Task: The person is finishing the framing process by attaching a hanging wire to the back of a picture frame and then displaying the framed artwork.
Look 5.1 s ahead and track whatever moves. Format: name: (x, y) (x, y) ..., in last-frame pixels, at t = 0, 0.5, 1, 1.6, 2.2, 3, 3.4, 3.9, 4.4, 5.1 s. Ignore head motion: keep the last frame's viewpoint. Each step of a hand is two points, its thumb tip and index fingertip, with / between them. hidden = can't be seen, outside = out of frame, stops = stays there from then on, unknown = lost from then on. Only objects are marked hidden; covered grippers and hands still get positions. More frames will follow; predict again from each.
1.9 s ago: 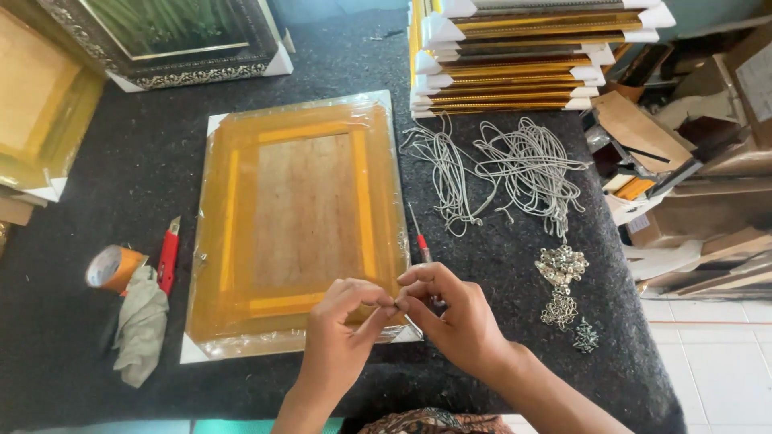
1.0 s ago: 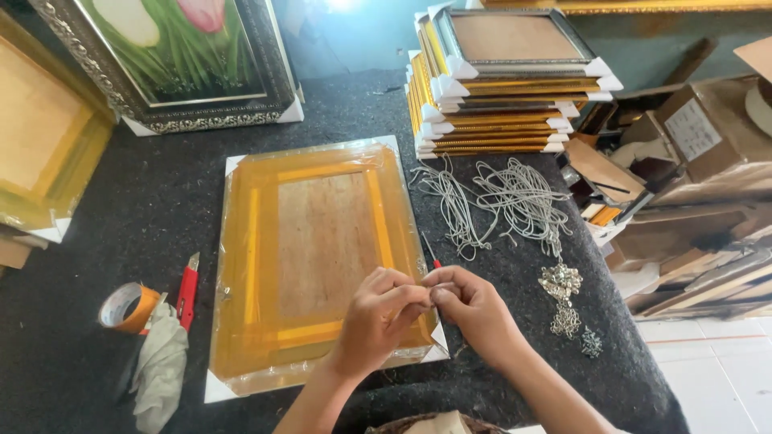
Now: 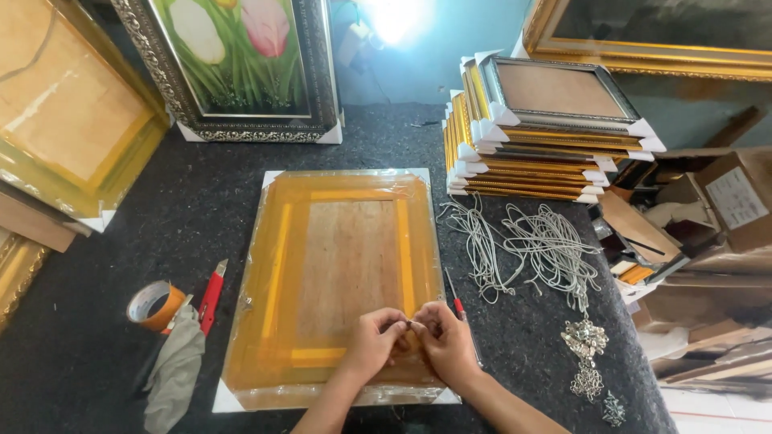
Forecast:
red and clear handled screwdriver: (460, 309) (460, 309) (460, 309) (460, 309) (460, 309) (460, 309) (460, 309) (460, 309) (462, 308) (361, 333)
small metal hanger clip: (409, 323) (405, 320) (405, 325) (405, 319) (464, 345) hidden hidden hidden hidden hidden
left hand: (406, 322)/(411, 327) (403, 321)/(402, 328) (400, 321)/(398, 331) (400, 321)/(400, 330) (463, 349)/(462, 357) (590, 344)/(586, 342) (565, 343)/(569, 330) (506, 359)/(510, 378) (420, 369)/(436, 396) (214, 346)/(234, 365)
right hand: (413, 326)/(419, 323) (411, 329)/(409, 320) (406, 331)/(405, 323) (414, 325)/(410, 319) (579, 347)/(577, 335) (629, 365)/(621, 355) (632, 357)/(622, 351) (644, 348)/(628, 347) (479, 345)/(464, 321) (350, 371)/(355, 335)

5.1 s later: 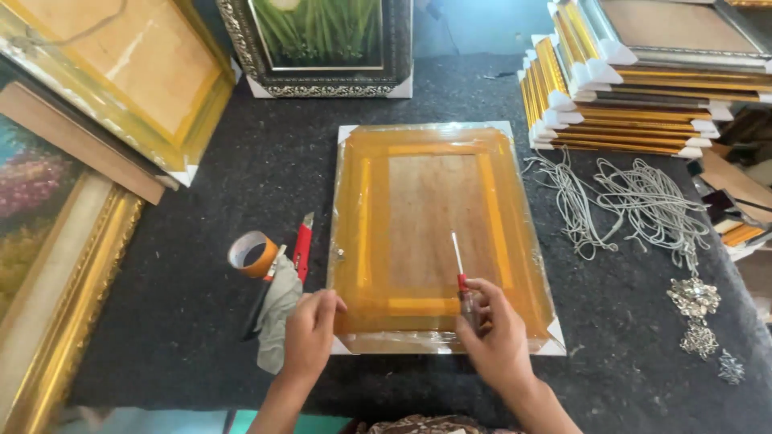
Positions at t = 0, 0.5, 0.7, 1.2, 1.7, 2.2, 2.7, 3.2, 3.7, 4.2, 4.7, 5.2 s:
red and clear handled screwdriver: (463, 286) (400, 270) (384, 264) (364, 253) (360, 253) (360, 252) (363, 251) (350, 225) (335, 225) (328, 222) stops
left hand: (331, 292)/(345, 312) (346, 269)/(337, 247) (344, 271)/(339, 250) (337, 269)/(333, 253) stops
right hand: (463, 321)/(466, 286) (394, 302)/(395, 271) (380, 285)/(376, 266) (358, 263)/(347, 254) (355, 263)/(345, 257) (352, 260)/(345, 256) (355, 262)/(350, 253) (339, 225)/(338, 210) (309, 205)/(345, 207) (317, 221)/(308, 214) (306, 188)/(321, 199) (342, 196)/(328, 205)

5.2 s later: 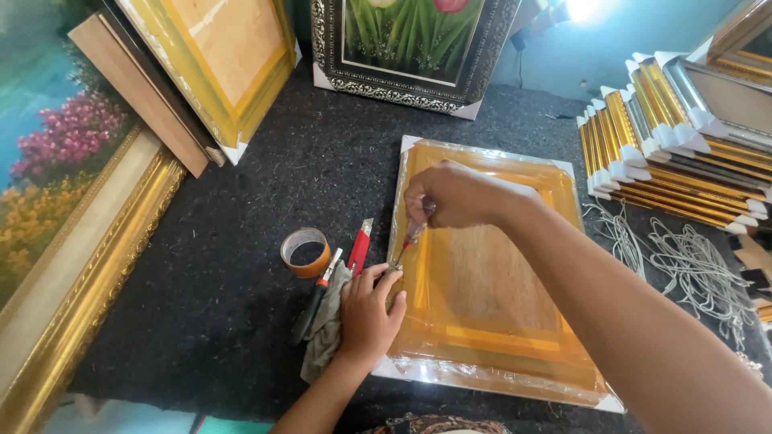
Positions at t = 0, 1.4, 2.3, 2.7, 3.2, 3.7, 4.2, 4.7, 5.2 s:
right hand: (439, 217)/(428, 225) (406, 209)/(427, 216) (406, 204)/(436, 218) (446, 224)/(431, 238) (404, 216)/(408, 213) (415, 250)/(392, 202) (428, 237)/(404, 235) (427, 230)/(409, 218) (407, 238)/(417, 218)

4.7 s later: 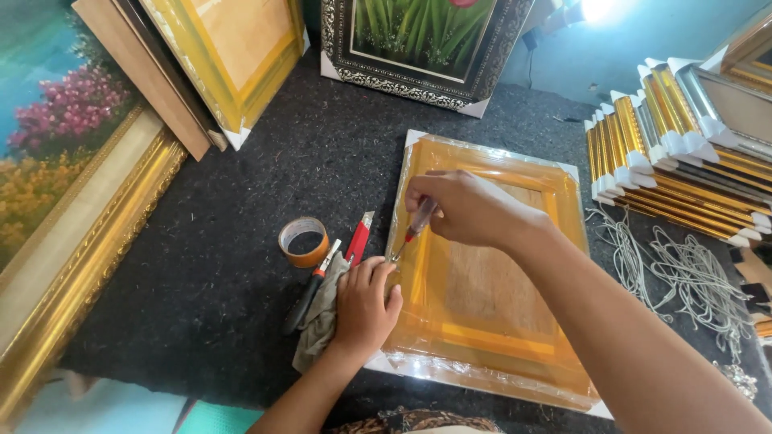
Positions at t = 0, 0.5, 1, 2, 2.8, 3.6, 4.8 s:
red and clear handled screwdriver: (411, 233) (412, 239) (434, 261) (457, 325) (441, 293) (446, 302) (459, 307)
left hand: (396, 287)/(394, 266) (395, 287)/(392, 266) (395, 288)/(392, 268) (394, 287)/(385, 254) (437, 306)/(432, 287) (434, 318)/(426, 308) (762, 430)/(759, 429)
right hand: (429, 222)/(411, 209) (408, 229)/(420, 210) (420, 246)/(415, 216) (394, 263)/(403, 259) (443, 306)/(433, 296) (460, 325)/(476, 320) outside

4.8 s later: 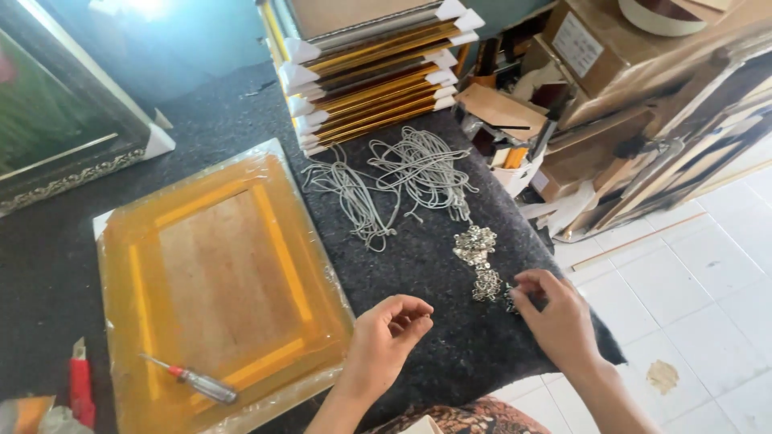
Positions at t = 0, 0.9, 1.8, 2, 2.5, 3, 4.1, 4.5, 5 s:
small metal hanger clip: hidden (383, 331) (287, 341) (289, 343) (291, 339) (295, 339) (315, 327) (317, 326) (315, 338)
left hand: (430, 319)/(433, 316) (380, 342)/(385, 337) (277, 351)/(284, 350) (279, 352)/(284, 352) (269, 351)/(276, 349) (295, 366)/(298, 339) (302, 344)/(310, 334) (307, 329)/(308, 350) (311, 342)/(309, 363)
right hand: (515, 294)/(517, 280) (393, 326)/(386, 319) (298, 336)/(313, 333) (302, 335)/(322, 331) (310, 332)/(320, 310) (308, 338)/(310, 328) (329, 323)/(349, 309) (333, 323)/(338, 309) (321, 342)/(312, 330)

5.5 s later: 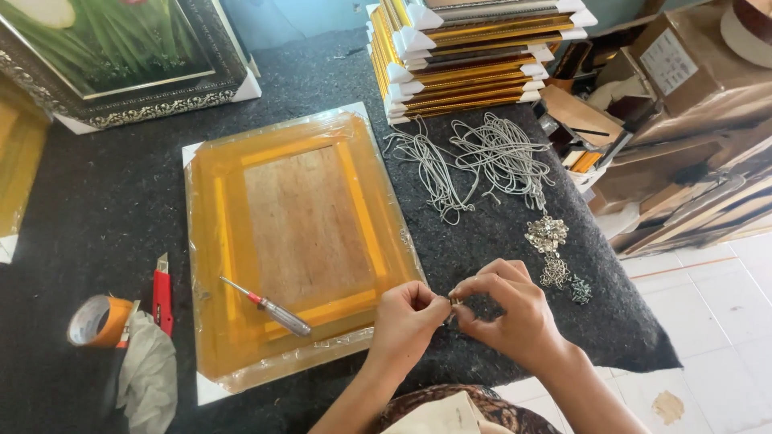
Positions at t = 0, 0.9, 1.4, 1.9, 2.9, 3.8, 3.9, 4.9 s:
red and clear handled screwdriver: (265, 304) (265, 304) (265, 304) (265, 304) (265, 304) (298, 305) (316, 304) (464, 256)
small metal hanger clip: (454, 300) (549, 258) (531, 240) hidden hidden hidden hidden hidden
left hand: (448, 303)/(435, 315) (540, 262)/(540, 265) (529, 245)/(528, 222) (537, 260)/(545, 246) (263, 325)/(257, 346) (212, 352)/(188, 339) stops
right hand: (458, 304)/(458, 296) (577, 266)/(580, 249) (583, 244)/(579, 241) (568, 246)/(570, 243) (436, 263)/(451, 283) (294, 318)/(296, 300) (310, 319)/(315, 299) (413, 288)/(417, 258)

